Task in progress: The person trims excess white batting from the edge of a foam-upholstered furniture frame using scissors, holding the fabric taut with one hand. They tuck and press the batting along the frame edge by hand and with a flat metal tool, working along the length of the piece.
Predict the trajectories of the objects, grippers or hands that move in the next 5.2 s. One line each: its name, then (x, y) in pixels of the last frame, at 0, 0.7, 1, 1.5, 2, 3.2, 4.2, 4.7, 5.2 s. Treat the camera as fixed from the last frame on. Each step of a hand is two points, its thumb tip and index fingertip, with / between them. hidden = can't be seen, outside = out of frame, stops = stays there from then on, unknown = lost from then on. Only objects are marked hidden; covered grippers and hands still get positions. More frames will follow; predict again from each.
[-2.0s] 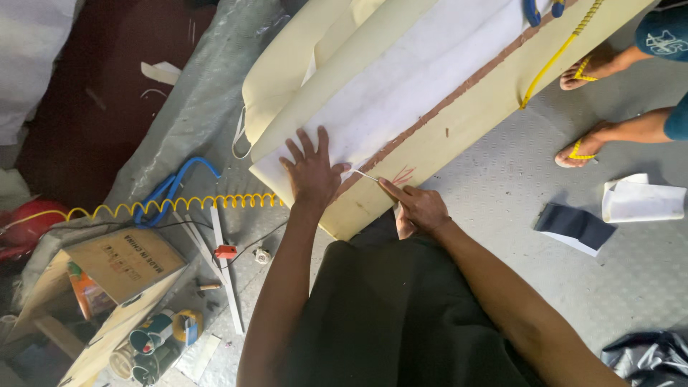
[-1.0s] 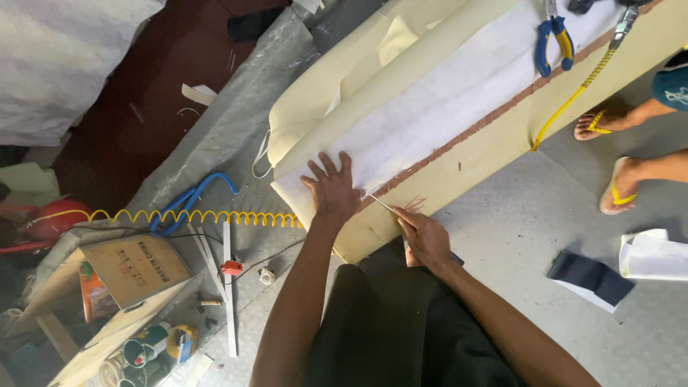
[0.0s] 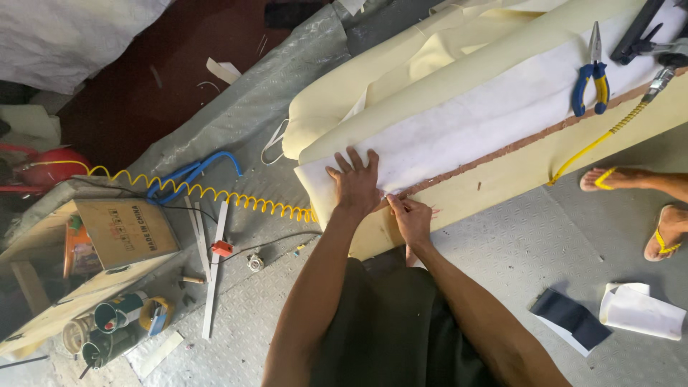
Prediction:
black-handled flat screwdriver: (411, 218) (411, 222) (411, 219) (418, 216) (514, 285) (420, 235) (424, 229) (425, 230) (423, 243)
right hand: (385, 191)/(391, 208) (389, 198)/(387, 206) (385, 196)/(386, 206) (390, 195)/(394, 217) (538, 219)/(526, 222) (424, 251)/(418, 228) (430, 243)/(420, 220) (425, 239)/(416, 216) (434, 264)/(426, 237)

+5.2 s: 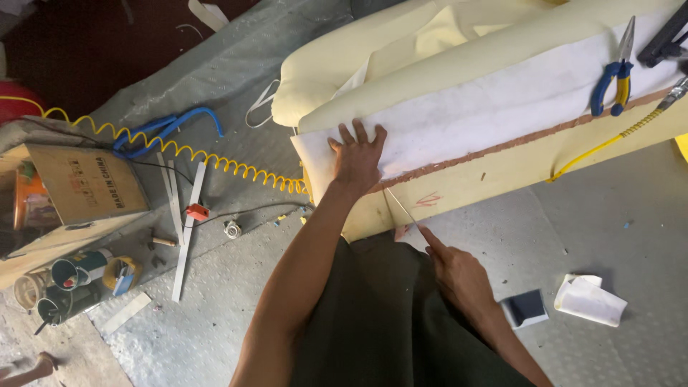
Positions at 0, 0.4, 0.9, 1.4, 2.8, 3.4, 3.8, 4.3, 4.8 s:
black-handled flat screwdriver: (420, 228) (414, 221) (420, 208) (411, 211) (409, 217) (408, 209) (412, 212) (413, 215) (450, 195)
right hand: (429, 251)/(424, 223) (421, 239)/(414, 213) (436, 223)/(414, 202) (414, 222)/(405, 203) (418, 231)/(406, 203) (412, 225)/(402, 200) (420, 229)/(409, 202) (417, 228)/(408, 202) (450, 212)/(453, 188)

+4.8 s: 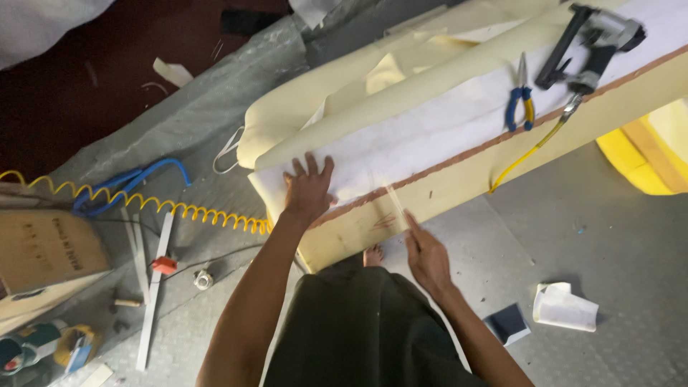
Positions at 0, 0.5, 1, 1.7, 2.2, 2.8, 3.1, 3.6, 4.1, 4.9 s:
black-handled flat screwdriver: (406, 217) (417, 125) (421, 126) (331, 150) stops
blue and yellow needle-nose pliers: (521, 94) (521, 94) (521, 94) (519, 97) (514, 100) (367, 239) (366, 240) (359, 236) (361, 236) (365, 236)
left hand: (333, 203)/(327, 158) (335, 205)/(327, 157) (392, 133)/(396, 123) (331, 210)/(312, 163) (328, 212)/(316, 158) (326, 213)/(316, 161) (335, 212)/(316, 160) (322, 214)/(317, 158) (332, 210)/(317, 161) (332, 210)/(317, 159)
right hand: (406, 232)/(406, 209) (431, 124)/(408, 115) (436, 117)/(437, 110) (503, 109)/(525, 88) (510, 100)/(522, 97) (369, 247)/(366, 245) (367, 250)/(368, 242) (360, 244)/(362, 236) (366, 245)/(365, 236) (367, 244)/(372, 240)

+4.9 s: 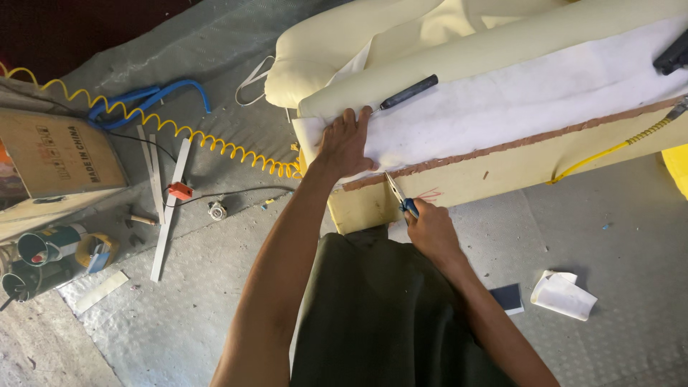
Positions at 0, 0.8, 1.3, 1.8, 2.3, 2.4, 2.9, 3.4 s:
blue and yellow needle-nose pliers: (406, 204) (404, 203) (402, 201) (419, 219) (453, 238) (421, 219) (400, 200) (396, 196)
right hand: (406, 213)/(411, 210) (405, 213)/(411, 208) (406, 213)/(412, 208) (424, 234)/(422, 227) (453, 250)/(452, 250) (424, 231)/(426, 230) (404, 210)/(412, 211) (412, 208)/(411, 222)

